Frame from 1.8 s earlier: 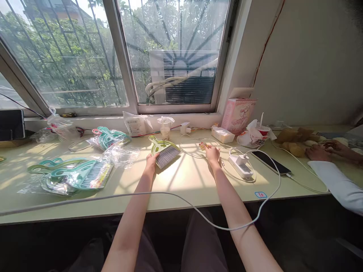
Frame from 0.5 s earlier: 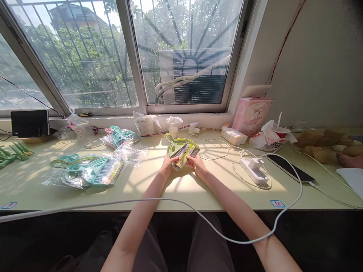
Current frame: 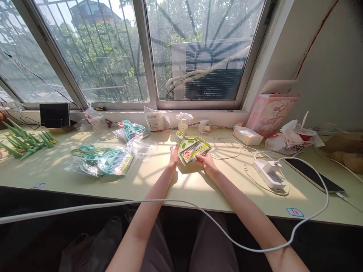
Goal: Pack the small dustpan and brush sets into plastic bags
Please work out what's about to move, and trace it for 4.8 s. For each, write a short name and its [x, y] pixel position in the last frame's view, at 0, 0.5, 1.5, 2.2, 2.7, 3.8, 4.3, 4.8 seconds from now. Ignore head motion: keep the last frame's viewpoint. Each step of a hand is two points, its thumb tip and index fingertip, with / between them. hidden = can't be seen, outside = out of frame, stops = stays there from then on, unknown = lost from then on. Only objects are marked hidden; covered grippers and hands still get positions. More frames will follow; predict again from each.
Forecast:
lime green dustpan and brush set: [192, 147] [195, 145] [188, 152] [189, 143] [198, 138] [197, 142] [195, 143] [191, 140]
yellow printed label card: [195, 153] [198, 150] [192, 157] [193, 151] [200, 146] [199, 149] [198, 149] [195, 147]
clear plastic bag: [142, 150] [163, 148] [167, 139] [176, 149] [193, 152] [196, 159] [195, 158] [193, 154]
left hand: [181, 144]/[177, 143] [171, 148]/[168, 150] [164, 143]/[166, 138] [163, 133]/[168, 134] [191, 149]/[196, 147] [197, 154]/[196, 151] [196, 155]/[194, 149] [192, 151]/[189, 148]
right hand: [193, 154]/[197, 150] [197, 153]/[201, 150] [192, 157]/[194, 153] [193, 153]/[196, 149] [199, 148]/[203, 145] [198, 151]/[201, 149] [197, 151]/[201, 150] [195, 150]/[197, 149]

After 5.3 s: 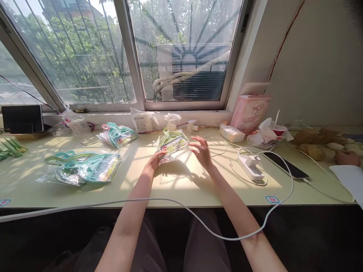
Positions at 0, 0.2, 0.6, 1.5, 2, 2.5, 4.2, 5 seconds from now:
lime green dustpan and brush set: [172, 144] [178, 144] [188, 155] [180, 148] [182, 146] [183, 143] [96, 167] [96, 167]
yellow printed label card: [174, 150] [178, 149] [187, 162] [182, 153] [183, 153] [183, 150] [105, 169] [105, 169]
clear plastic bag: [175, 151] [178, 150] [186, 161] [181, 151] [182, 151] [183, 147] [101, 170] [101, 170]
teal dustpan: [120, 134] [120, 134] [120, 134] [120, 134] [120, 134] [120, 134] [119, 132] [141, 122]
small teal brush: [121, 135] [121, 135] [121, 135] [121, 135] [121, 135] [121, 135] [121, 133] [143, 124]
yellow printed label card: hidden hidden hidden hidden hidden hidden [126, 137] [147, 130]
clear plastic bag: hidden hidden hidden hidden hidden hidden [123, 137] [142, 129]
left hand: [168, 152]/[168, 149] [171, 154]/[172, 151] [182, 161]/[182, 158] [177, 156]/[178, 155] [179, 159]/[180, 153] [177, 150]/[175, 145] [121, 140]/[113, 140] [130, 130]/[133, 130]
right hand: [191, 148]/[186, 146] [190, 145]/[191, 148] [196, 144]/[197, 149] [188, 147]/[191, 150] [190, 149]/[190, 145] [190, 148]/[193, 147] [181, 156]/[181, 156] [185, 152]/[181, 148]

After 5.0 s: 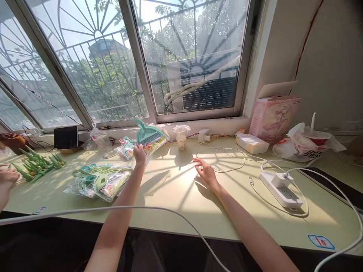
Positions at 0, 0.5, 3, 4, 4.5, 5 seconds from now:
teal dustpan: [150, 136] [187, 154] [191, 156] [191, 156] [194, 166] [191, 178]
small teal brush: [151, 138] [188, 158] [192, 160] [192, 160] [200, 158] [222, 180]
yellow printed label card: [155, 144] [189, 166] [221, 162] stops
clear plastic bag: [153, 142] [186, 165] [152, 164] stops
left hand: [141, 144]/[144, 144] [178, 157]/[174, 156] [181, 156]/[183, 157] [181, 156]/[187, 159] [197, 174]/[194, 170] [180, 162]/[176, 167]
right hand: [195, 166]/[191, 161] [196, 171]/[193, 173] [192, 159]/[200, 164] [196, 160]/[201, 168] [195, 160]/[202, 165] [220, 170]/[221, 170]

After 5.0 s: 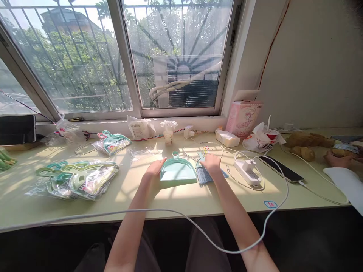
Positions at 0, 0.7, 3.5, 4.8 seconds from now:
teal dustpan: [178, 170] [170, 157] [173, 160] [171, 152]
small teal brush: [204, 171] [204, 173] [173, 159] [173, 153]
yellow printed label card: [205, 153] [207, 152] [173, 168] [176, 158]
left hand: [167, 156]/[163, 161] [158, 149]/[157, 148] [169, 151]/[172, 155] [174, 159]/[168, 149]
right hand: [202, 162]/[203, 162] [207, 159]/[205, 161] [180, 164]/[183, 165] [190, 155]/[188, 151]

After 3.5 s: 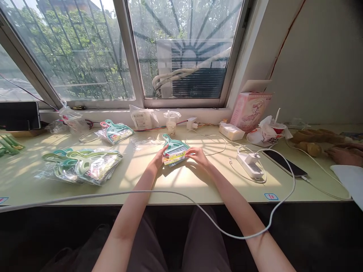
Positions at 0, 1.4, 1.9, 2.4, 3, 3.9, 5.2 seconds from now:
teal dustpan: [175, 150] [174, 143] [184, 142] [183, 149] [182, 152] [179, 151] [183, 138]
small teal brush: [175, 150] [175, 144] [185, 143] [185, 150] [184, 152] [179, 152] [184, 141]
yellow printed label card: [176, 158] [179, 148] [189, 147] [189, 151] [188, 154] [182, 154] [187, 148]
clear plastic bag: [147, 144] [147, 144] [147, 144] [148, 145] [148, 147] [161, 139] [180, 152]
left hand: [171, 142]/[174, 146] [176, 149]/[171, 139] [170, 143]/[164, 138] [167, 149]/[164, 148] [157, 149]/[160, 150] [166, 146]/[170, 147] [182, 144]/[181, 143]
right hand: [182, 155]/[185, 156] [193, 146]/[190, 142] [187, 147]/[190, 148] [190, 152]/[192, 149] [191, 154]/[191, 151] [183, 154]/[185, 151] [184, 148]/[188, 145]

